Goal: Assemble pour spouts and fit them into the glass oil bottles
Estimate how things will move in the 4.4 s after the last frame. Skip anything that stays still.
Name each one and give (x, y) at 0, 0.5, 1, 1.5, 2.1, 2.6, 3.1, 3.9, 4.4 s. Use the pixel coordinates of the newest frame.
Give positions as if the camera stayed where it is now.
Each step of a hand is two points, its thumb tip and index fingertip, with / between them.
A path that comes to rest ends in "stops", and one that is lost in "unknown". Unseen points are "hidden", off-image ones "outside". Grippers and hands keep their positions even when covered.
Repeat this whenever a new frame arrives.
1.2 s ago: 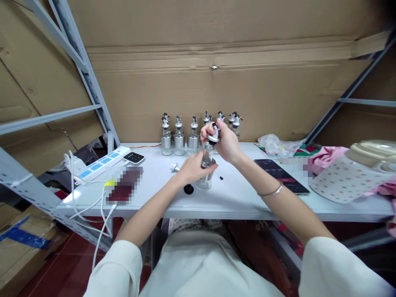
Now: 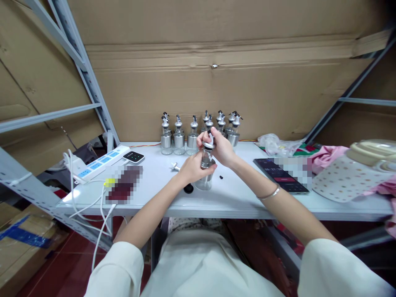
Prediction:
glass oil bottle with steel sleeve: (206, 172) (206, 172) (207, 171) (206, 172) (198, 160) (194, 148) (193, 143) (194, 140) (194, 140)
assembled silver and black pour spout: (209, 142) (209, 142) (209, 144) (209, 146) (200, 136) (195, 127) (194, 122) stops
left hand: (214, 166)/(209, 159) (215, 166)/(209, 159) (215, 166)/(210, 159) (215, 167)/(208, 161) (201, 158)/(195, 145) (186, 159)/(188, 149) (180, 157)/(175, 156) (178, 159)/(180, 162) (178, 162)/(183, 162)
right hand: (215, 120)/(211, 144) (213, 121)/(211, 144) (211, 125)/(209, 146) (209, 129)/(209, 148) (202, 155)/(204, 137) (197, 156)/(192, 145) (194, 150)/(191, 138) (195, 147)/(190, 138) (189, 171)/(187, 168)

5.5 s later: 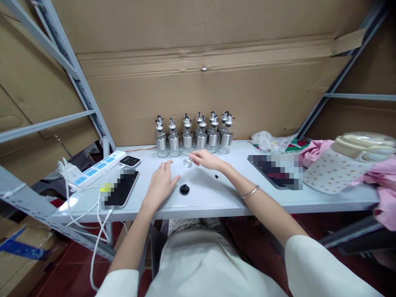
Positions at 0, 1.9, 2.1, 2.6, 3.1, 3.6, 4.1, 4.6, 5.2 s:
silver spout body: (188, 163) (194, 160) (193, 162) (192, 161) (193, 161) (188, 156) (195, 163) (196, 163) (196, 156)
round black stopper: (184, 190) (184, 190) (184, 190) (183, 190) (196, 179) hidden hidden hidden hidden
small black spout cap: (217, 177) (217, 177) (217, 177) (217, 177) hidden hidden hidden (204, 154) (197, 150)
left hand: (176, 175)/(173, 164) (194, 164)/(193, 159) (195, 165)/(193, 160) (195, 166)/(192, 160) (195, 165)/(193, 160) (190, 159)/(188, 152) (196, 167)/(198, 162) (197, 167)/(200, 163) (194, 163)/(196, 158)
right hand: (189, 156)/(196, 163) (226, 178)/(220, 172) (216, 179)/(214, 175) (183, 195)/(181, 188) (198, 181)/(194, 179) (188, 165)/(186, 163) (217, 178)/(217, 180) (204, 155)/(205, 153) (199, 149)/(197, 148)

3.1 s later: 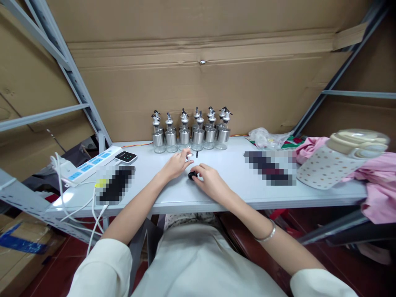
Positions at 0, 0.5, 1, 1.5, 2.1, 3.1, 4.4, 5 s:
silver spout body: (189, 157) (184, 152) (191, 158) (191, 159) (191, 152) (199, 150) (196, 148) (195, 147)
round black stopper: (192, 175) hidden hidden hidden hidden (183, 163) (191, 152) (190, 149)
left hand: (191, 161)/(190, 155) (187, 154)/(184, 148) (192, 163)/(194, 158) (193, 163)/(196, 159) (191, 159)/(192, 154) (181, 161)/(186, 161) (186, 153)/(187, 154) (188, 153)/(186, 150)
right hand: (194, 177)/(190, 174) (184, 161)/(183, 159) (213, 174)/(213, 175) (200, 151)/(201, 149) (195, 145)/(193, 144) (201, 144)/(198, 146) (201, 144)/(197, 142) (200, 143)/(197, 143)

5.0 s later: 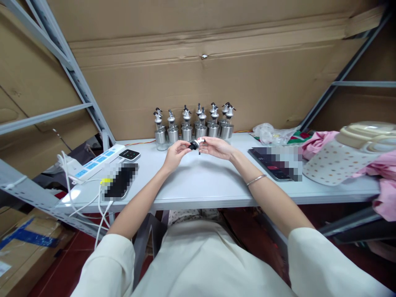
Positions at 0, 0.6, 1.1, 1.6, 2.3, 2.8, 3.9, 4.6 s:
silver spout body: (198, 144) (198, 146) (198, 146) (190, 147) (190, 155) (190, 156) (188, 147) (186, 153)
round black stopper: (193, 146) (193, 147) (193, 148) (189, 148) (190, 152) (190, 154) (193, 147) (186, 157)
left hand: (190, 150)/(188, 146) (193, 152)/(195, 141) (193, 150)/(194, 143) (191, 150)/(190, 140) (190, 156)/(189, 160) (189, 158)/(183, 160) (187, 145)/(187, 150) (188, 145)/(186, 150)
right hand: (202, 139)/(199, 139) (201, 143)/(198, 143) (199, 143)/(197, 144) (192, 150)/(191, 145) (193, 157)/(191, 152) (193, 157)/(194, 153) (196, 153)/(194, 146) (203, 154)/(201, 156)

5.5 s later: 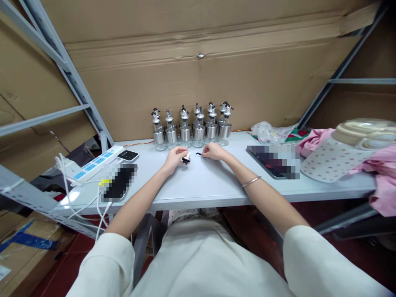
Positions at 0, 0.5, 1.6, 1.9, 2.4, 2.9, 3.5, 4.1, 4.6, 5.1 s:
silver spout body: (186, 157) (187, 155) (187, 152) (190, 151) (193, 149) (194, 146) (196, 149) (195, 151) stops
round black stopper: (186, 161) (186, 160) (186, 157) (192, 154) (198, 149) (199, 146) (199, 149) stops
thin black spout lever: (199, 154) (189, 148) (186, 147) (187, 148) (188, 147) (189, 145) (191, 148) (191, 149) stops
left hand: (190, 151)/(187, 151) (191, 150)/(185, 149) (186, 147)/(181, 148) (186, 145)/(182, 148) (187, 147)/(185, 146) (189, 148)/(187, 147) (192, 152)/(189, 153) (192, 153)/(187, 157) (193, 155)/(186, 159) (194, 152)/(190, 158)
right hand: (203, 155)/(203, 157) (191, 152)/(194, 149) (186, 156)/(190, 148) (189, 156)/(190, 148) (195, 154)/(189, 146) (196, 152)/(189, 140) (188, 155)/(190, 145) (188, 157)/(191, 149) (190, 159)/(194, 152) (191, 158)/(192, 152)

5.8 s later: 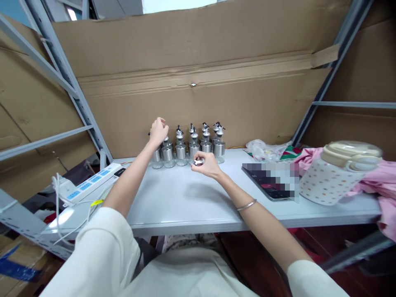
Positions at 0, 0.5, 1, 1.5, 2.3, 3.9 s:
silver spout body: (199, 162) (209, 149) (207, 141) (203, 150) (196, 158) (166, 134)
round black stopper: (199, 164) (214, 151) (209, 146) (202, 156) (196, 164) hidden
thin black spout lever: hidden hidden (208, 131) (202, 141) hidden (166, 129)
glass oil bottle with steel sleeve: hidden (169, 140) (175, 131) (193, 181) (196, 185) (169, 150)
left hand: (167, 129)/(167, 124) (169, 124)/(168, 125) (179, 102)/(171, 104) (200, 166)/(188, 154) (203, 170)/(193, 154) (168, 160)/(165, 148)
right hand: (192, 166)/(195, 163) (203, 148)/(203, 146) (207, 133)/(213, 133) (199, 141)/(201, 140) (189, 144)/(196, 151) (217, 149)/(220, 144)

